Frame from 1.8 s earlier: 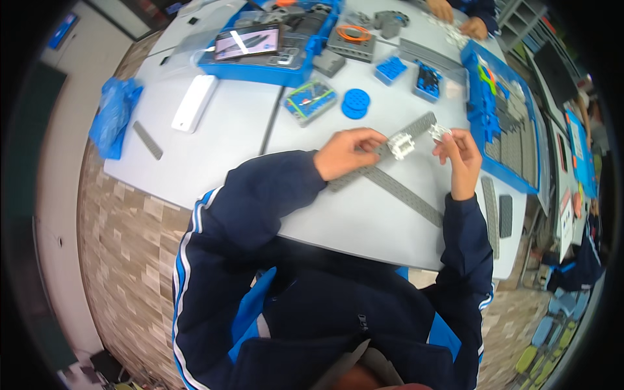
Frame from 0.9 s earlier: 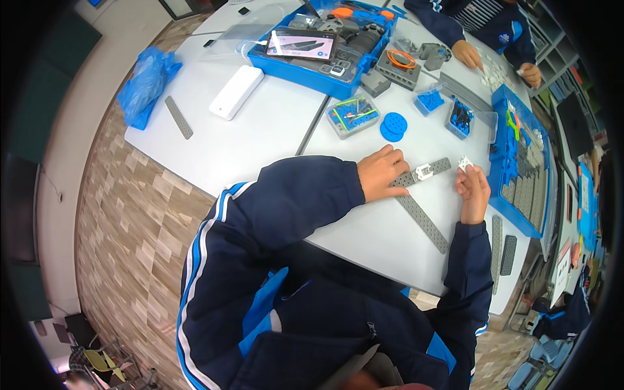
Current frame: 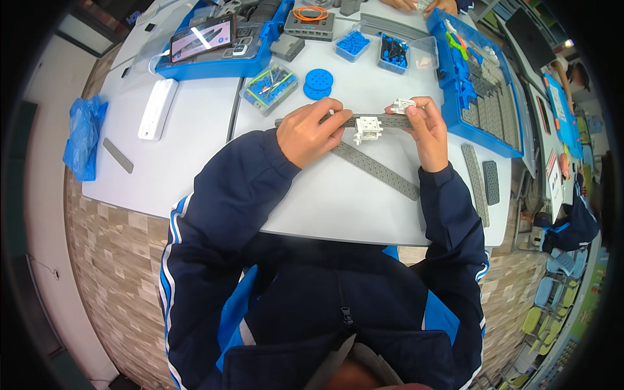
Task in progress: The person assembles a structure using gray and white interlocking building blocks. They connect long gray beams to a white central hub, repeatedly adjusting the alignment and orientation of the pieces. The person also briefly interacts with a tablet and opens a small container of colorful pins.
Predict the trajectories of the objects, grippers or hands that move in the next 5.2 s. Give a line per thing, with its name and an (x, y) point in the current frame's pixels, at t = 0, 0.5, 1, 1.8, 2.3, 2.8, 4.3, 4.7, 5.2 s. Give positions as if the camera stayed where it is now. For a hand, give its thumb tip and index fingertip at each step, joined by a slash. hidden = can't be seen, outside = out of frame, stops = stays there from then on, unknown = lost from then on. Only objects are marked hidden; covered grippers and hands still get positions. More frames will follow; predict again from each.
long gray beam with white hub: (349, 121) (351, 126) (359, 134) (358, 127) (359, 126) (359, 128) (349, 130) (355, 131) (357, 131)
small white connector plate: (403, 105) (403, 103) (400, 115) (381, 120) (385, 122) (388, 118) (401, 110) (411, 99) (392, 112)
left hand: (337, 127)/(349, 114) (342, 138)/(358, 110) (365, 153)/(377, 122) (361, 145)/(371, 110) (360, 145)/(370, 109) (361, 146)/(370, 112) (354, 127)/(367, 119) (359, 133)/(372, 120) (359, 137)/(370, 117)
right hand: (410, 107)/(405, 104) (411, 107)/(409, 105) (406, 123)/(412, 117) (390, 133)/(393, 127) (390, 134)/(394, 122) (394, 129)/(399, 119) (411, 109)/(408, 102) (404, 112)/(399, 104) (395, 126)/(395, 109)

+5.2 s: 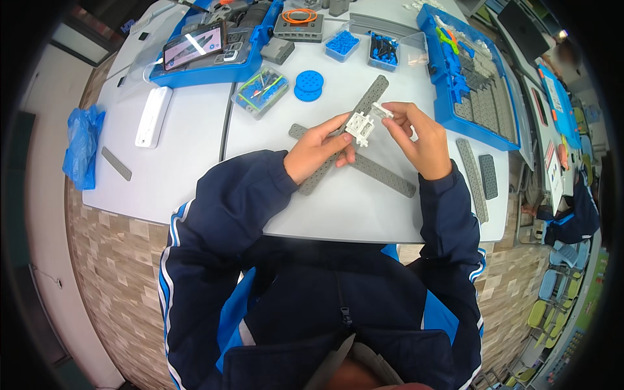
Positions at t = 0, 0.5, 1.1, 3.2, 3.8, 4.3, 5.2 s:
long gray beam with white hub: (349, 131) (351, 128) (348, 131) (347, 143) (352, 134) stops
small white connector plate: (382, 110) (380, 117) (392, 114) (388, 116) (376, 117) (393, 118) (380, 124)
left hand: (351, 136)/(361, 116) (353, 144)/(362, 112) (351, 135)/(362, 112) (350, 137)/(361, 132) (350, 143)/(349, 138) (350, 145)/(349, 138) (355, 137)/(366, 123)
right hand: (386, 123)/(385, 106) (387, 129)/(387, 118) (391, 123)/(395, 115) (390, 121)/(389, 111) (382, 126)/(380, 111) (393, 121)/(393, 107) (383, 134)/(382, 117)

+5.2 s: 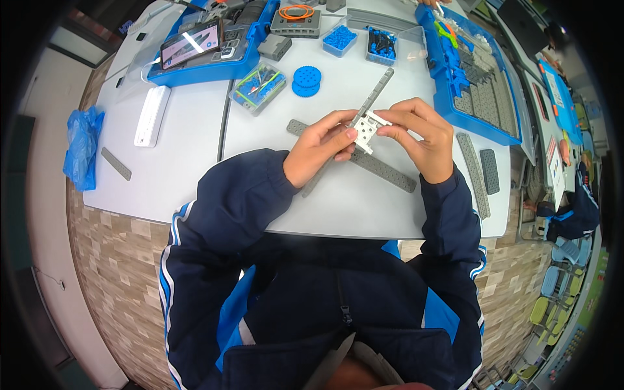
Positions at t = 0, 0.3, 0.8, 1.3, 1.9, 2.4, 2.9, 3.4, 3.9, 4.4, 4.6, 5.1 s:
long gray beam with white hub: (352, 127) (350, 128) (347, 133) (346, 131) (346, 131) (344, 135) (337, 130) (334, 134) stops
small white connector plate: (378, 118) (372, 119) (372, 116) (370, 117) (371, 119) (366, 123) (362, 116) (360, 114) (362, 114) (364, 116) stops
left hand: (354, 131)/(365, 117) (354, 131)/(365, 120) (354, 129)/(367, 127) (353, 127)/(367, 123) (352, 128)/(367, 121) (350, 127)/(366, 133) (344, 120)/(357, 129) (342, 116)/(353, 126) (342, 116)/(355, 128) (342, 118)/(356, 132) stops
right hand: (382, 128)/(381, 111) (378, 129)/(374, 113) (379, 129)/(373, 115) (380, 124)/(372, 113) (381, 125)/(375, 114) (375, 130)/(371, 118) (370, 128)/(364, 114) (369, 123)/(360, 112) (371, 123)/(362, 112) (371, 126)/(363, 113) (370, 127)/(362, 113) (370, 131)/(361, 117)

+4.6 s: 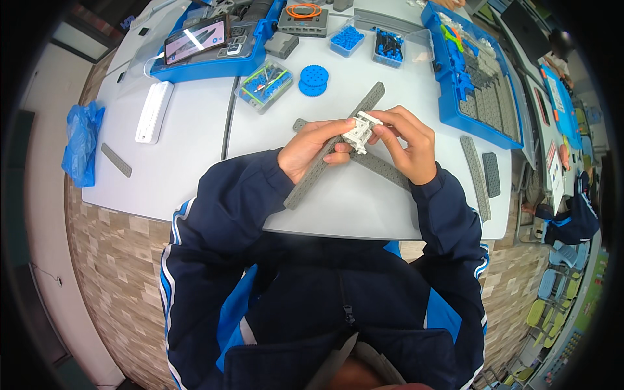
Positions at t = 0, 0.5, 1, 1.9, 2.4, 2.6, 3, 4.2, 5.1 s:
long gray beam with white hub: (342, 136) (341, 139) (342, 139) (359, 129) (358, 112) (367, 109) (394, 107) stops
small white connector plate: (371, 118) (369, 121) (368, 125) (384, 137) (370, 142) (376, 142) (399, 159) stops
left hand: (350, 119)/(362, 135) (351, 118)/(365, 134) (350, 121)/(364, 137) (350, 129)/(382, 125) (357, 90)/(389, 91) (375, 91)/(402, 88) (403, 108)/(436, 85) (405, 115)/(436, 92) (395, 119)/(428, 96)
right hand: (377, 128)/(370, 114) (377, 132)/(369, 118) (375, 137)/(366, 120) (371, 146)/(365, 99) (373, 140)/(376, 101) (379, 138)/(380, 100) (402, 148)/(409, 107) (409, 151)/(414, 112) (404, 148)/(412, 114)

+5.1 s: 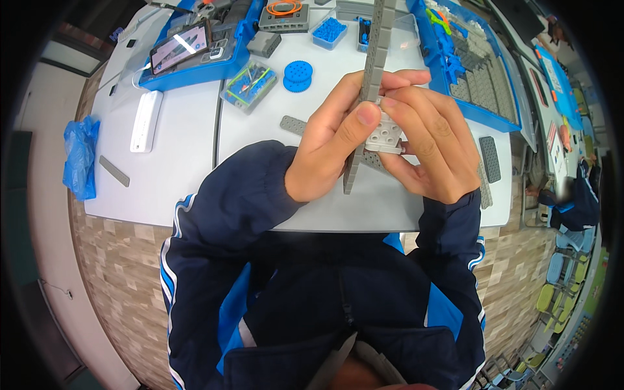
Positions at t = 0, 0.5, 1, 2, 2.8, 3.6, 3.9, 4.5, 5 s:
long gray beam with white hub: (369, 100) (361, 100) (338, 92) (322, 106) (314, 74) (327, 90) (332, 83) (326, 71) (333, 67)
small white connector plate: (384, 148) (379, 133) (354, 109) (336, 130) hidden hidden hidden hidden hidden
long gray perforated beam: (363, 157) (363, 157) (363, 157) (336, 97) (326, 84) (378, 92) (374, 92) (382, 83) (376, 81)
left hand: (365, 107)/(407, 81) (356, 73)/(396, 72) (351, 121)/(344, 83) (329, 116)/(333, 84) (336, 93)/(339, 73) (342, 95)/(348, 69) (347, 96)/(347, 75) (346, 95)/(341, 77) (352, 97)/(345, 80)
right hand: (388, 137)/(389, 101) (376, 132)/(389, 78) (371, 122)/(364, 77) (346, 121)/(365, 108) (335, 107)/(345, 97) (365, 102)/(359, 89) (360, 105)/(356, 66) (370, 94)/(368, 68) (360, 104)/(362, 79)

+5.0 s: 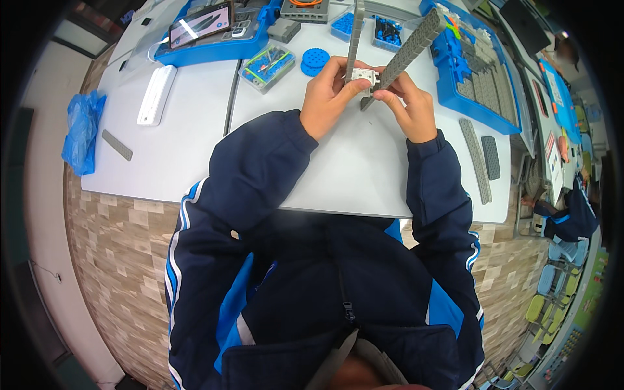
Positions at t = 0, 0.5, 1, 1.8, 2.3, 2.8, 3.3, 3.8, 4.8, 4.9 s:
long gray beam with white hub: (352, 55) (360, 57) (358, 58) (366, 56) (355, 57) (359, 57) (361, 58) (344, 65) (339, 93) (339, 92)
long gray perforated beam: (398, 64) (399, 59) (394, 60) (406, 66) (407, 70) (412, 72) (410, 70) (378, 67) (369, 90) (370, 89)
left hand: (368, 83)/(362, 67) (370, 86)/(365, 71) (374, 83)/(366, 74) (380, 89)/(369, 76) (374, 84)/(366, 71) (376, 89)/(366, 73) (376, 91)/(364, 76) (365, 83)/(352, 77) (353, 83)/(350, 91) (353, 84)/(351, 93)
right hand: (374, 91)/(377, 69) (379, 92)/(377, 73) (381, 89)/(371, 75) (397, 92)/(379, 74) (403, 91)/(380, 73) (385, 100)/(382, 74) (381, 102)/(383, 80) (371, 92)/(371, 81) (371, 91)/(366, 92) (372, 92)/(366, 93)

